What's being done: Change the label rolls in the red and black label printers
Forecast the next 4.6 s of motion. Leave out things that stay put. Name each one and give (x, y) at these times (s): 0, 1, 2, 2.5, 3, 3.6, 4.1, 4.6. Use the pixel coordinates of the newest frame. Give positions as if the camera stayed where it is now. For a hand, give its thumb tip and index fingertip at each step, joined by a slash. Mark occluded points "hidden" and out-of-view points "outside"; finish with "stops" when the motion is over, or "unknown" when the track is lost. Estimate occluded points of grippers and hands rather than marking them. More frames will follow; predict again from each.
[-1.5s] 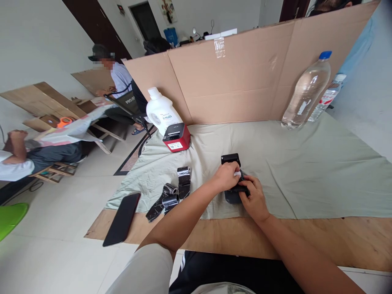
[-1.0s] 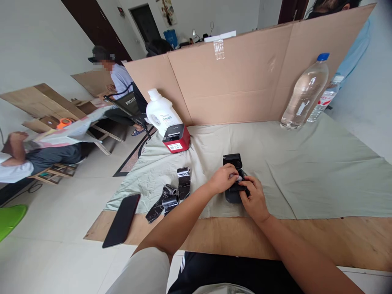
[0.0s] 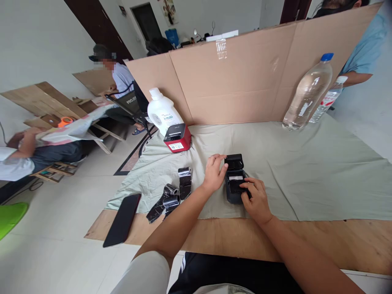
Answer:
black label printer: (235, 182) (232, 184) (292, 134) (297, 137) stops
red label printer: (178, 139) (178, 139) (178, 139) (177, 138) (217, 150) (236, 170) stops
left hand: (228, 165)/(229, 159) (218, 185)/(222, 174) (227, 208)/(233, 191) (162, 134)/(168, 135) (203, 150)/(204, 146) (221, 168)/(219, 160) (223, 173)/(222, 153) (223, 170)/(221, 158)
right hand: (247, 191)/(240, 186) (226, 198)/(235, 175) (284, 136)/(298, 127) (180, 145)/(184, 133) (225, 165)/(228, 148) (248, 185)/(249, 171) (246, 182)/(242, 179) (243, 185)/(252, 165)

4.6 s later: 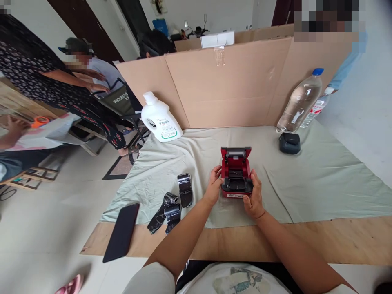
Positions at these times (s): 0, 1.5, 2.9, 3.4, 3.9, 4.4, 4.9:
black label roll: (185, 188) (185, 188) (237, 172) (237, 177) hidden hidden hidden
left hand: (223, 179)/(220, 166) (153, 196)/(159, 189) (238, 176)/(240, 169) (239, 158)/(242, 156) (227, 177)/(232, 165) (228, 185)/(228, 174) (219, 172)/(219, 167)
right hand: (244, 194)/(252, 175) (242, 191)/(248, 176) (243, 191)/(247, 177) (242, 192)/(244, 182) (237, 193)/(242, 184) (235, 193)/(248, 176) (250, 187)/(255, 171)

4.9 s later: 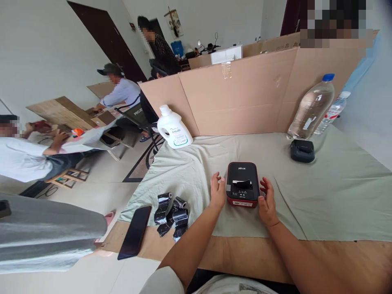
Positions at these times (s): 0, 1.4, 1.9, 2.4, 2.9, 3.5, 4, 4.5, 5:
black label printer: (302, 151) (302, 151) (298, 146) (258, 171) (242, 194) stops
red label printer: (243, 184) (186, 149) stops
left hand: (225, 179)/(226, 174) (177, 145)/(176, 143) (228, 196)/(228, 185) (228, 196)/(229, 185) (229, 196)/(229, 185) (227, 196)/(228, 186) (230, 185)/(227, 177) (234, 190)/(233, 177) (232, 191)/(232, 185)
right hand: (257, 197)/(262, 180) (239, 203)/(236, 192) (284, 151)/(296, 142) (257, 179)/(262, 165) (236, 208)/(241, 193) (238, 209)/(241, 194) (241, 192)/(245, 182) (242, 194)/(251, 179) (248, 190)/(251, 182)

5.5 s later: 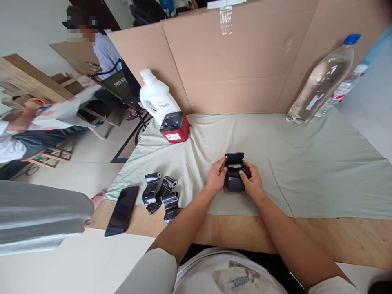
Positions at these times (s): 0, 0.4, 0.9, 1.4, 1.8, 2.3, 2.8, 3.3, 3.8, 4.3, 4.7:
black label roll with silvery end: (235, 167) (235, 167) (237, 167) (239, 166) (186, 186) (147, 221) (148, 214) stops
black label roll: (171, 205) (171, 205) (171, 205) (171, 205) (171, 205) (171, 205) (216, 187) (239, 166) (234, 172) hidden hidden
left hand: (225, 167)/(227, 156) (228, 164)/(231, 161) (237, 167)/(237, 169) (238, 169)/(238, 166) (189, 185)/(195, 179) (156, 208)/(160, 202) (218, 183)/(222, 177) (237, 170)/(237, 166) (225, 154)/(226, 145) (232, 177)/(234, 167) (230, 177)/(231, 165)
right hand: (241, 170)/(242, 162) (243, 171)/(242, 163) (245, 169)/(242, 164) (241, 172)/(242, 161) (242, 172)/(242, 161) (241, 171)/(241, 161) (240, 171)/(241, 162) (245, 171)/(243, 161) (246, 170)/(244, 162) (242, 173)/(238, 165) (233, 176)/(232, 167)

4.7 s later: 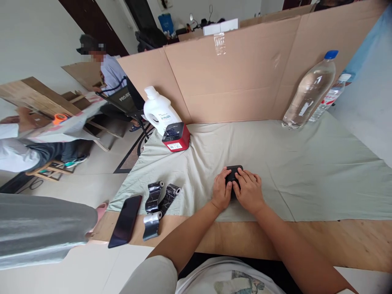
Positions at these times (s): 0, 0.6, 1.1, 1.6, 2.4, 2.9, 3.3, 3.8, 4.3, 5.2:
black label printer: (234, 178) (256, 160) (296, 138) (299, 141) stops
red label printer: (176, 137) (176, 137) (176, 137) (176, 137) (180, 137) (232, 167) (238, 175) (237, 176) (238, 176) (239, 174)
left hand: (231, 182)/(231, 171) (236, 188)/(236, 178) (236, 188)/(237, 178) (236, 197)/(234, 181) (186, 139)/(166, 134) (240, 182)/(215, 162) (239, 198)/(223, 178) (222, 181)/(223, 163) (224, 182)/(221, 157) (239, 175)/(240, 174)
right hand: (234, 182)/(233, 173) (253, 172)/(257, 156) (288, 145)/(300, 136) (234, 177)/(234, 167) (233, 177)/(234, 167) (239, 176)/(246, 160) (246, 180)/(251, 165) (243, 187)/(241, 188) (243, 188)/(249, 172) (252, 191)/(248, 175)

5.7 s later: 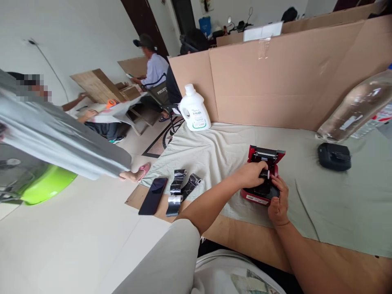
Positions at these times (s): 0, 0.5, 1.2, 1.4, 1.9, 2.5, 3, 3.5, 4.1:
black label roll: (264, 176) (189, 170) (198, 166) stops
black label roll with long tail: (192, 183) (192, 183) (208, 185) (241, 175) (265, 174) (266, 174) (263, 175) (264, 177) hidden
left hand: (262, 180)/(268, 171) (194, 171)/(198, 167) (208, 189)/(214, 183) (241, 179)/(246, 175) (261, 177)/(263, 173) (262, 177)/(265, 171) (265, 171)/(265, 170) unknown
right hand: (275, 197)/(272, 181) (274, 196)/(271, 181) (272, 193)/(270, 181) (272, 193)/(270, 182) (272, 193)/(272, 180) (272, 193)/(272, 181) (271, 193)/(274, 179) (276, 192)/(281, 175) (256, 196)/(266, 191)

